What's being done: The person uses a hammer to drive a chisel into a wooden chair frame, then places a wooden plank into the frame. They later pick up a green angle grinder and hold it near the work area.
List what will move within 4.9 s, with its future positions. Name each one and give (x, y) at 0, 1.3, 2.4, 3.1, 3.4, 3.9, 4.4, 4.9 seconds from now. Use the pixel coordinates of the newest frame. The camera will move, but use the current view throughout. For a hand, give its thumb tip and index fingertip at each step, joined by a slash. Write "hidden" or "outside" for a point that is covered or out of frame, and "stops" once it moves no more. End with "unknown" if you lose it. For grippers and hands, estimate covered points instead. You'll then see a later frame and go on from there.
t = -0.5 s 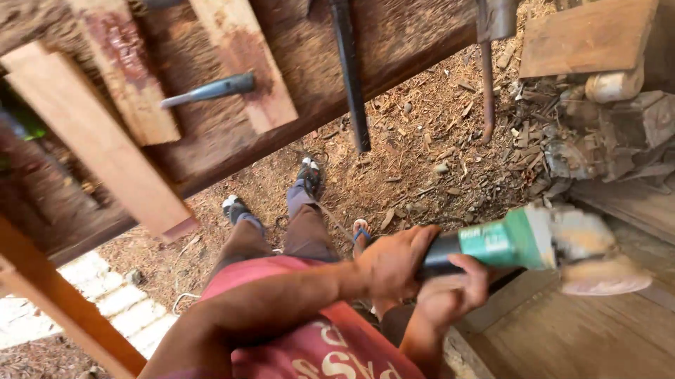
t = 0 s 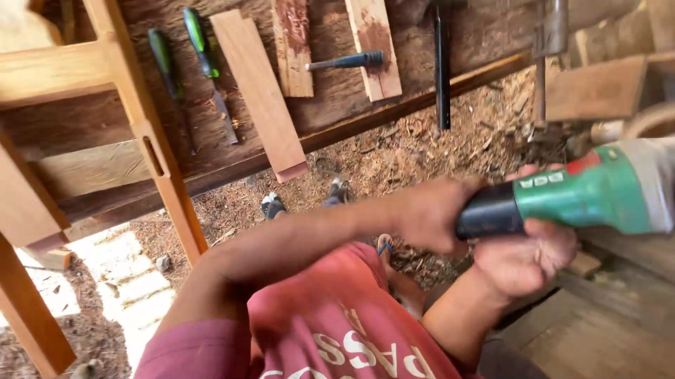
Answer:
green angle grinder: (596, 192) (510, 208) (477, 188) (459, 199) (455, 184) (461, 194) (444, 190) (476, 200)
left hand: (457, 244)/(477, 200) (421, 235)/(427, 189) (411, 266)/(408, 211) (374, 283)/(393, 222) (403, 285)/(402, 231) (383, 271)/(383, 215) (387, 274)/(386, 221) (393, 279)/(404, 215)
right hand: (532, 263)/(537, 227) (473, 292)/(449, 243) (447, 302)/(422, 227) (452, 348)/(396, 262) (451, 314)/(401, 246) (434, 345)/(392, 252) (441, 343)/(400, 246) (441, 336)/(420, 254)

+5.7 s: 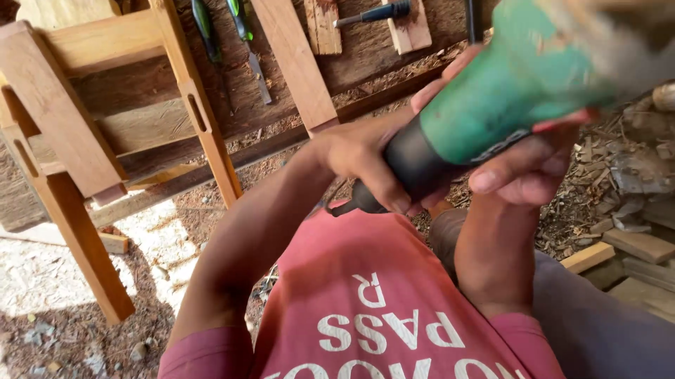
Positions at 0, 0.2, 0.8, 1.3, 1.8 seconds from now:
green angle grinder: (506, 89) (509, 56) (427, 75) (383, 114) (376, 123)
left hand: (410, 209)/(433, 190) (460, 167)/(452, 128) (413, 183)/(400, 128) (393, 189)/(374, 153) (347, 123)/(379, 122)
right hand: (527, 189)/(471, 177) (512, 166)/(466, 112) (438, 179)/(387, 123) (390, 157)/(368, 142) (389, 161)/(366, 153)

